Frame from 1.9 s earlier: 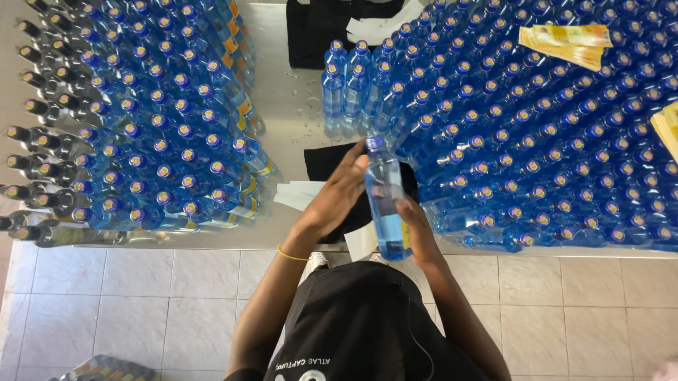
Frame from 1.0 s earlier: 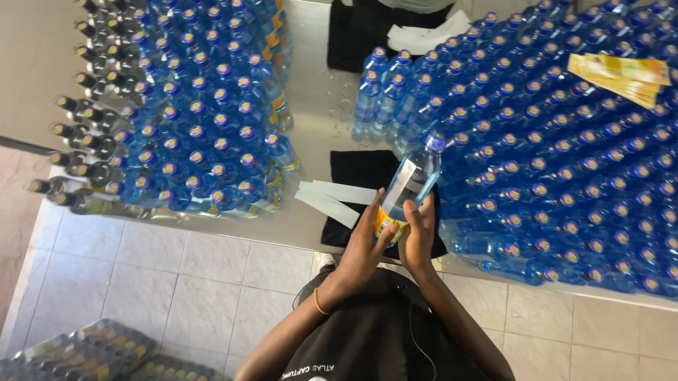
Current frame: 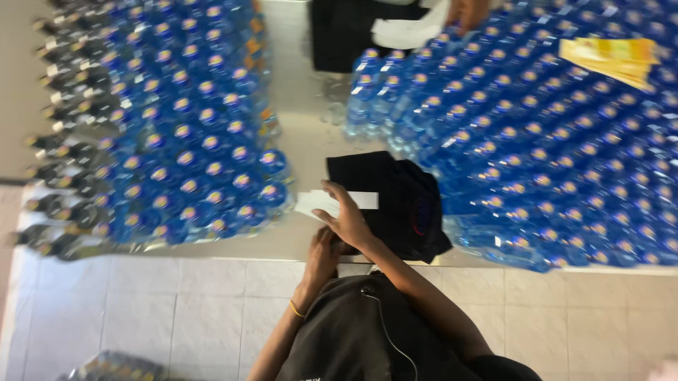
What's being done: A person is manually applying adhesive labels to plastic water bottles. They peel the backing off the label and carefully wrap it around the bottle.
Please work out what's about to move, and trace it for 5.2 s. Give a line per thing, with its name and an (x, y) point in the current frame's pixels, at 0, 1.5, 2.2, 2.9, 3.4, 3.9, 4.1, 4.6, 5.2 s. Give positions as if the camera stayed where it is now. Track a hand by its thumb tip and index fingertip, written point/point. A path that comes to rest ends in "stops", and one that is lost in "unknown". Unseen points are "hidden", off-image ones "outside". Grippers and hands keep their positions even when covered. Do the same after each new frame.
blue plastic water bottle: hidden (478, 238) (388, 220) (397, 217) stops
yellow adhesive label: hidden outside (502, 216) (420, 220) (427, 236) (439, 240) (439, 244) (413, 218) (427, 229)
left hand: (348, 248)/(342, 229) (491, 257)/(485, 230) (402, 212)/(381, 192) (399, 215)/(399, 211) (419, 234)/(420, 229) (433, 238)/(435, 232) (433, 238)/(435, 234) (400, 207)/(410, 197) (434, 223)/(437, 212)
right hand: (311, 215)/(322, 185) outside (515, 242)/(525, 229) (423, 242)/(441, 221) (415, 243)/(424, 222) (443, 235)/(436, 225) (451, 234)/(444, 225) (473, 244)/(463, 238) (448, 240)/(439, 234)

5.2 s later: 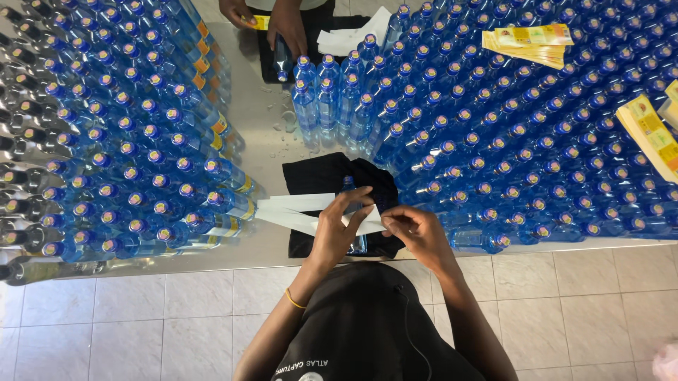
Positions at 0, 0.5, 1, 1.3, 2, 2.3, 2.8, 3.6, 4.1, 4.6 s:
yellow adhesive label: (367, 220) (379, 228) (356, 223) (387, 201) (330, 230) (357, 230) (366, 250) (357, 235) (354, 232) (297, 221)
white backing paper strip: hidden hidden (331, 214) (290, 218) (282, 210) stops
left hand: (371, 214)/(372, 202) (378, 229)/(380, 212) (320, 208)/(333, 207) (252, 219)/(259, 214) (323, 231)/(326, 228) (346, 236)/(348, 236) (364, 253)/(363, 230) (351, 242)/(347, 247) (349, 239)/(344, 246) (279, 237)/(281, 229)
right hand: (389, 229)/(380, 224) (382, 224)/(374, 225) (382, 229)/(377, 224) (428, 204)/(422, 205) (377, 255)/(361, 258) (407, 245)/(399, 226) (379, 242)/(376, 234) (371, 240)/(379, 237) (371, 239)/(376, 238) (345, 255)/(371, 224)

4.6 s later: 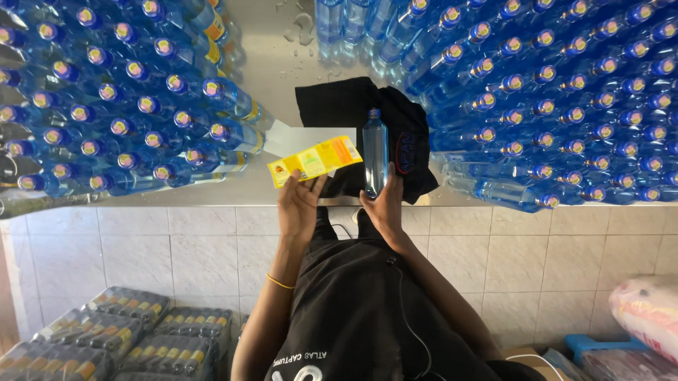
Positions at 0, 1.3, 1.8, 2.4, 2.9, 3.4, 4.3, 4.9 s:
blue plastic water bottle: (375, 155) (368, 171) (371, 165) (380, 152) stops
yellow adhesive label: (315, 161) (334, 127) (333, 112) (394, 123) (354, 149) (381, 165) (376, 178) (376, 177)
left hand: (295, 179)/(295, 168) (321, 141)/(321, 125) (318, 134)/(318, 121) (386, 133)/(384, 128) (354, 158)/(351, 161) (370, 175)/(368, 175) (372, 185)/(364, 189) (372, 185)/(366, 190)
right hand: (362, 197)/(394, 166) (381, 224)/(404, 185) (377, 231)/(412, 169) (363, 190)/(390, 156) (362, 169)/(386, 164) (402, 176)/(395, 177) (391, 181)/(399, 175) (393, 182)/(398, 178)

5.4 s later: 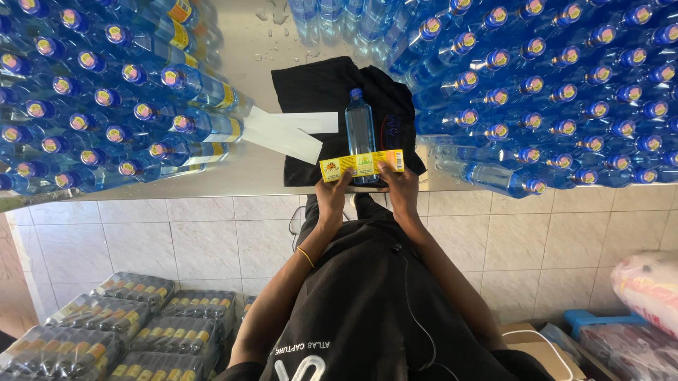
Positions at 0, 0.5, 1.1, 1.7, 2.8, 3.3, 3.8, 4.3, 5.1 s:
blue plastic water bottle: (361, 137) (361, 137) (326, 189) (349, 154) (412, 136) (384, 139) (285, 164) (210, 183) hidden
yellow adhesive label: (362, 165) (365, 164) (363, 238) (373, 216) (390, 190) (359, 181) (283, 188) hidden hidden
left hand: (357, 172)/(352, 178) (362, 173)/(355, 179) (276, 200)/(298, 124) (376, 150)/(349, 106) (385, 191)/(375, 134) (384, 200)/(361, 141) (315, 200)/(285, 164) (247, 182)/(210, 176) (225, 184)/(187, 204)
right hand: (379, 169)/(385, 167) (360, 178)/(381, 164) (385, 255)/(374, 190) (375, 196)/(369, 142) (429, 133)/(402, 126) (382, 152)/(392, 114) (279, 186)/(287, 157) (208, 206)/(202, 168) (624, 165)/(625, 160)

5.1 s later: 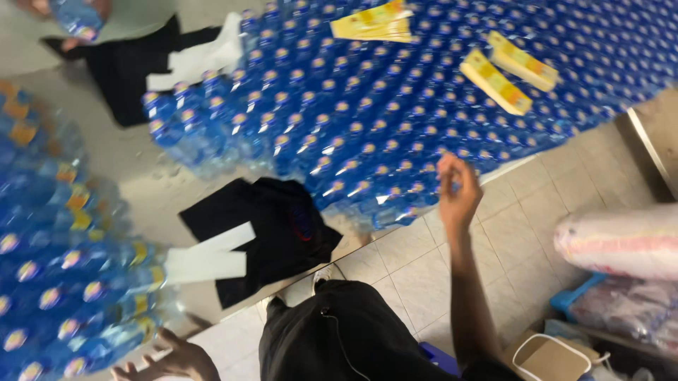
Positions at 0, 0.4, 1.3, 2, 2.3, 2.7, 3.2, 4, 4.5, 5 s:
blue plastic water bottle: hidden hidden (274, 228) (282, 242) (275, 233) stops
yellow adhesive label: hidden (492, 73) hidden (292, 229) (281, 232) (293, 243) (303, 246) (284, 255) (276, 250) (282, 257)
left hand: (158, 331)/(119, 372) (311, 236)/(289, 228) (270, 226)/(246, 220) (242, 226)/(256, 217) (260, 238)/(263, 234) (284, 245)/(285, 242) (292, 249)/(293, 246) (277, 252)/(261, 233) (298, 278)/(281, 248) (245, 254)/(264, 258)
right hand: (445, 173)/(444, 170) (496, 94)/(504, 82) unknown

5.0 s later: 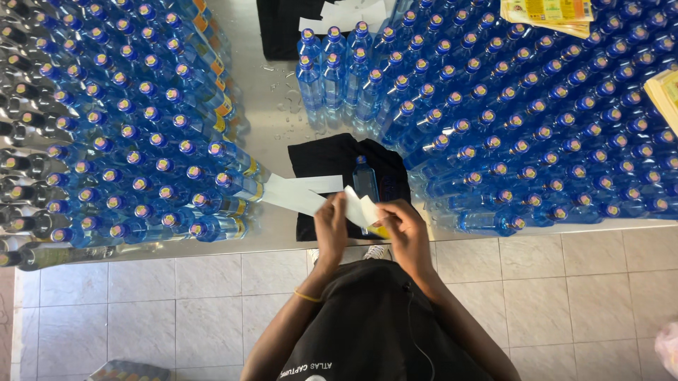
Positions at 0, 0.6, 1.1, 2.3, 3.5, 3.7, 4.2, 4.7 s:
yellow adhesive label: (371, 217) (393, 179) (358, 209) (356, 209) (369, 222) stops
white backing paper strip: (354, 206) (298, 200) stops
left hand: (339, 202)/(352, 213) (300, 201)/(289, 198) (350, 214)/(352, 209) (356, 223)/(353, 219) (363, 226)/(355, 231) stops
right hand: (384, 218)/(378, 212) (402, 211)/(390, 202) (399, 246)/(390, 245) (386, 231)/(377, 230) (384, 229)/(388, 226) (385, 230)/(388, 227) (385, 229)/(388, 228) (379, 228)/(386, 226)

